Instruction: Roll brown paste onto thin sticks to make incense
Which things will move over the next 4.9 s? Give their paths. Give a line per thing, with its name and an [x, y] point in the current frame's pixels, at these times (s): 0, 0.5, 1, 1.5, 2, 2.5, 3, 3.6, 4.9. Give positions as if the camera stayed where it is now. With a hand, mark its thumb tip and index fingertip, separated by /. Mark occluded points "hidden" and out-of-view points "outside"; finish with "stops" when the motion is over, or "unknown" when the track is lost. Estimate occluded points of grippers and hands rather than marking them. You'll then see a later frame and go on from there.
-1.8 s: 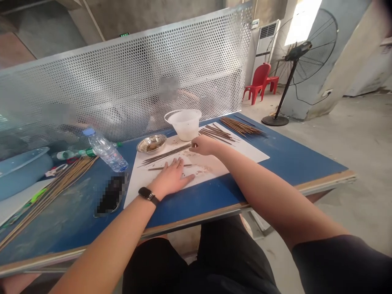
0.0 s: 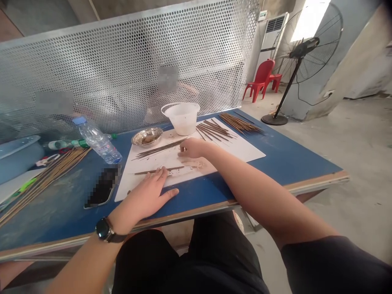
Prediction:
left hand: [177, 188]/[167, 169] [177, 184]/[166, 166] [176, 172]/[165, 158] [174, 185]/[162, 167] [178, 184]/[164, 163] [183, 171]/[170, 156] [178, 182]/[165, 164] [173, 190]/[158, 170] [169, 172]/[157, 158]
right hand: [180, 155]/[183, 154] [180, 155]/[183, 154] [191, 148]/[179, 148] [189, 151]/[176, 151] [190, 151]/[178, 150] [194, 143]/[183, 140] [193, 137]/[184, 135] [196, 137]/[186, 133] [182, 159]/[182, 157]

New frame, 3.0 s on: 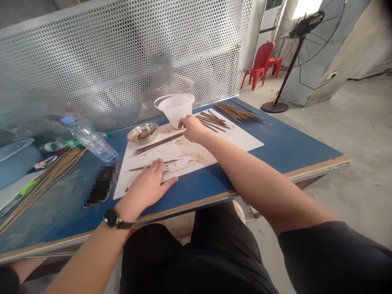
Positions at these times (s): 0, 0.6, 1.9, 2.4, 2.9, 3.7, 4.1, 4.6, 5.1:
left hand: [175, 177]/[162, 160] [171, 186]/[155, 166] [166, 168]/[154, 154] [161, 192]/[150, 171] [185, 181]/[174, 159] [191, 192]/[178, 168] [188, 169]/[175, 152] [186, 179]/[172, 160] [181, 184]/[170, 164]
right hand: [189, 131]/[180, 129] [191, 131]/[181, 127] [179, 154]/[179, 152] [176, 157]/[180, 156] [181, 164]/[182, 162] [183, 154]/[183, 153] [182, 155]/[181, 153] stops

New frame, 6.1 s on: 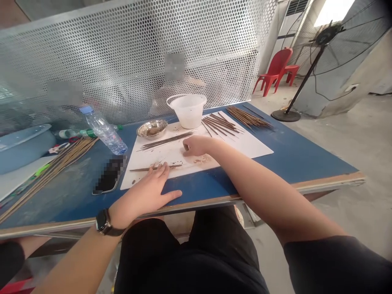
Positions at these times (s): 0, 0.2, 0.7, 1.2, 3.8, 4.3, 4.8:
left hand: [180, 191]/[169, 166] [181, 173]/[172, 154] [176, 192]/[167, 168] [178, 179]/[166, 161] unknown

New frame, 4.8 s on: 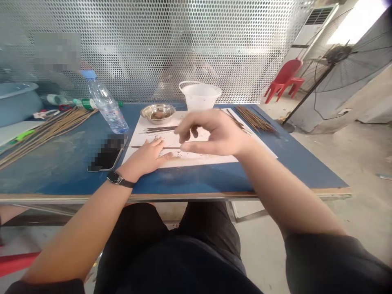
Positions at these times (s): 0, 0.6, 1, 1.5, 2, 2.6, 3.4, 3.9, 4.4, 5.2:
thin stick coated in brown paste: [156, 147] [158, 148] [159, 148] [160, 147] [160, 147] [162, 147] [168, 148] [168, 147] [166, 151] [162, 147]
left hand: [172, 154]/[167, 143] [173, 155]/[167, 142] [160, 142]/[157, 137] [153, 138]/[153, 138] [155, 139]/[154, 139] [158, 143]/[157, 145] [185, 167]/[177, 148] [189, 163]/[178, 144] [187, 173]/[175, 152] [184, 164]/[177, 148]
right hand: [182, 151]/[179, 141] [188, 149]/[189, 151] [185, 149]/[187, 149] [186, 146]/[186, 148] [186, 144]/[186, 146] [188, 148]/[188, 149] [201, 144]/[201, 146] [197, 142]/[203, 143] [200, 139]/[199, 141] [188, 150]/[188, 150]

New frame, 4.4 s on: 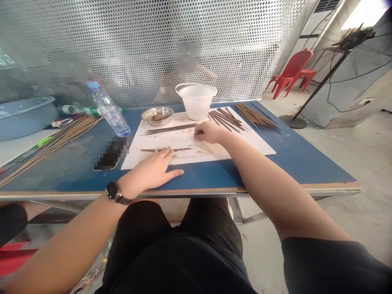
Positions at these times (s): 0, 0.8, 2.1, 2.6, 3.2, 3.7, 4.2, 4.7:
thin stick coated in brown paste: [166, 150] [162, 147] [162, 145] [159, 145] [163, 147] [161, 146] stops
left hand: [183, 170]/[173, 151] [180, 162]/[175, 147] [181, 142]/[179, 148] [180, 142]/[179, 147] [179, 145]/[186, 143] [180, 143]/[183, 144] [177, 142]/[179, 146] [178, 144]/[177, 148]
right hand: [197, 138]/[197, 139] [185, 149]/[186, 149] [186, 140]/[186, 142] [195, 132]/[195, 134] [169, 111]/[169, 111] [183, 137]/[186, 142] [181, 141]/[186, 143] [185, 119]/[189, 122]

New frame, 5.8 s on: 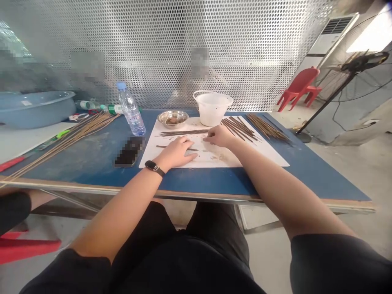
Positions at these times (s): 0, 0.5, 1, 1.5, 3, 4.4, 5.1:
left hand: [198, 155]/[195, 145] [192, 172]/[186, 154] [197, 154]/[187, 140] [195, 172]/[183, 151] [200, 156]/[189, 140] [192, 165]/[186, 148] [191, 170]/[184, 150]
right hand: [205, 140]/[211, 143] [202, 140]/[208, 141] [206, 141]/[204, 143] [204, 143]/[203, 144] [206, 151]/[210, 149] [179, 155]/[182, 157] [173, 164]/[181, 152]

